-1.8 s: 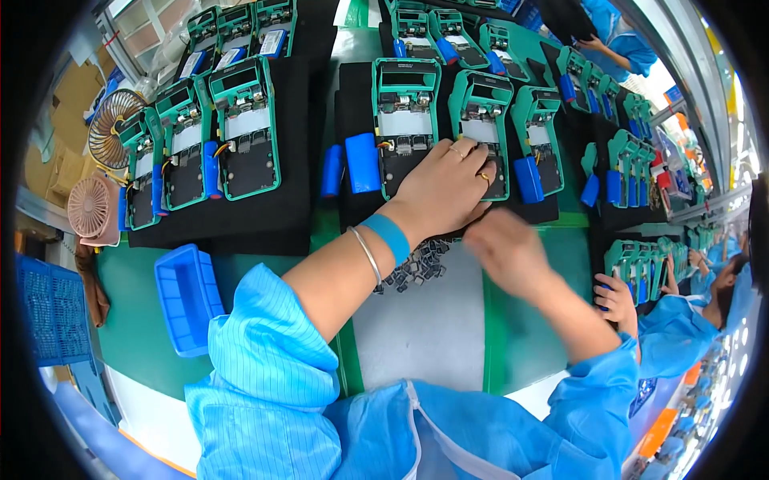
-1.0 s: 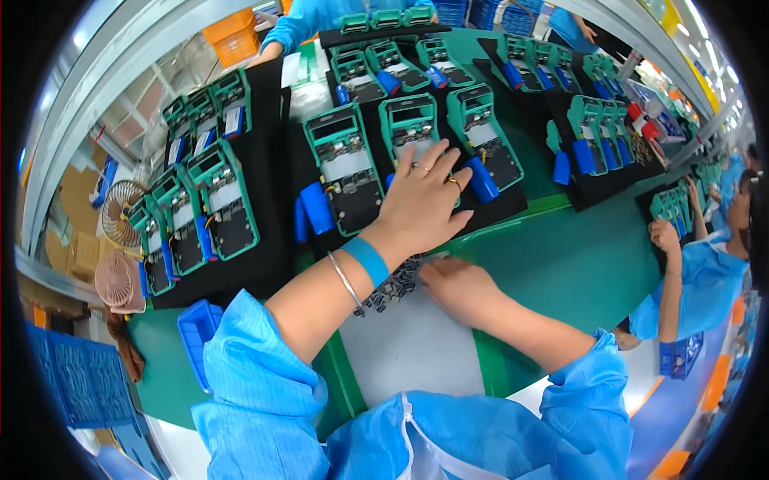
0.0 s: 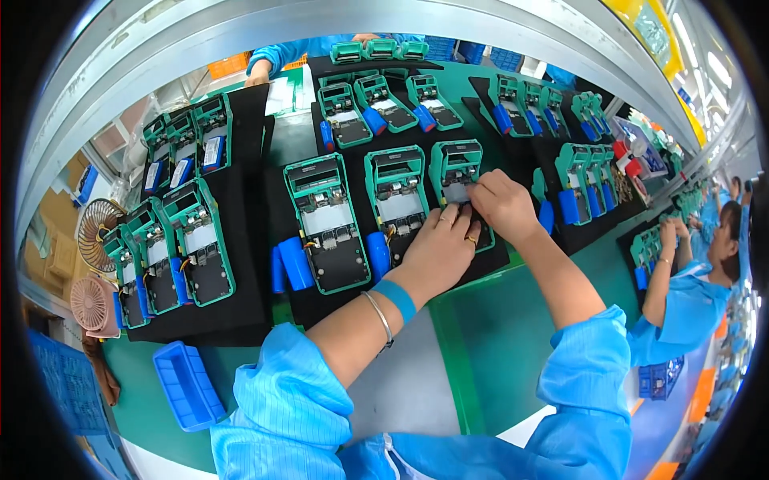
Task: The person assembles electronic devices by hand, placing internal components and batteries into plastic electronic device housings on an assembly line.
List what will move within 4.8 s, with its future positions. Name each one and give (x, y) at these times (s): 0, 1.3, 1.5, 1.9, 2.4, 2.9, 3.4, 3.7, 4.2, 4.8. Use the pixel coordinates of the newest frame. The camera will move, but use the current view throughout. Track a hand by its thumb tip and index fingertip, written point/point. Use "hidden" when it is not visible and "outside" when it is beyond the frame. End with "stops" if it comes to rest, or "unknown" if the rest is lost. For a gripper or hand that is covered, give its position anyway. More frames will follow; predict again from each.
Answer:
black foam tray with three green device housings and blue batteries: (396, 218) (396, 218) (398, 223) (385, 231) (490, 329) (505, 333) (518, 322) (546, 305) (590, 282) (598, 286)
left hand: (465, 253)/(471, 221) (330, 245)/(298, 190) (296, 246)/(271, 232) (275, 230)/(279, 235) (354, 327)/(365, 313) (400, 383)/(408, 358) (379, 412)/(390, 358) (375, 404)/(387, 360) (398, 410)/(405, 367) (437, 417)/(453, 401)
right hand: (477, 199)/(475, 194) (494, 208)/(496, 201) (489, 210)/(488, 209) (499, 212)/(495, 219) (599, 310)/(591, 311) (528, 347)/(543, 328) (415, 395)/(419, 363) (473, 366)/(480, 335) (535, 329)/(551, 297) (560, 324)/(574, 302)

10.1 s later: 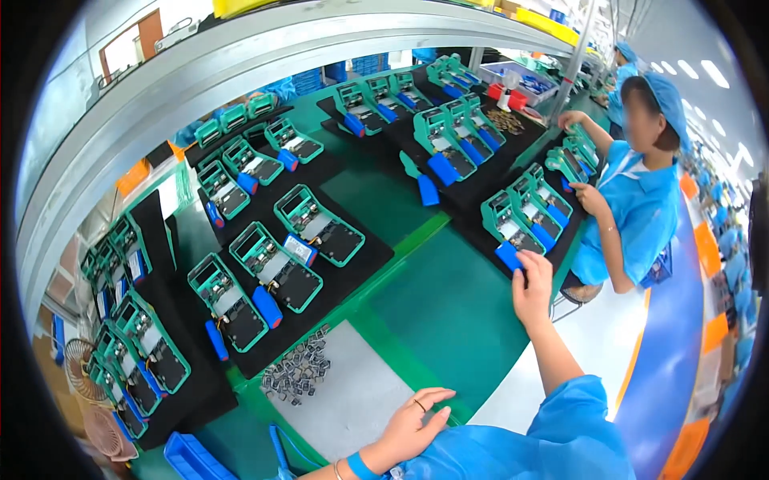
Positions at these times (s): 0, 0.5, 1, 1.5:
left hand: (447, 411)/(452, 394) (453, 407)/(458, 388) (246, 373)/(217, 345) (224, 327)/(207, 323)
right hand: (515, 272)/(515, 257) (449, 477)/outside (389, 295)/(368, 282) (369, 228)/(369, 223)

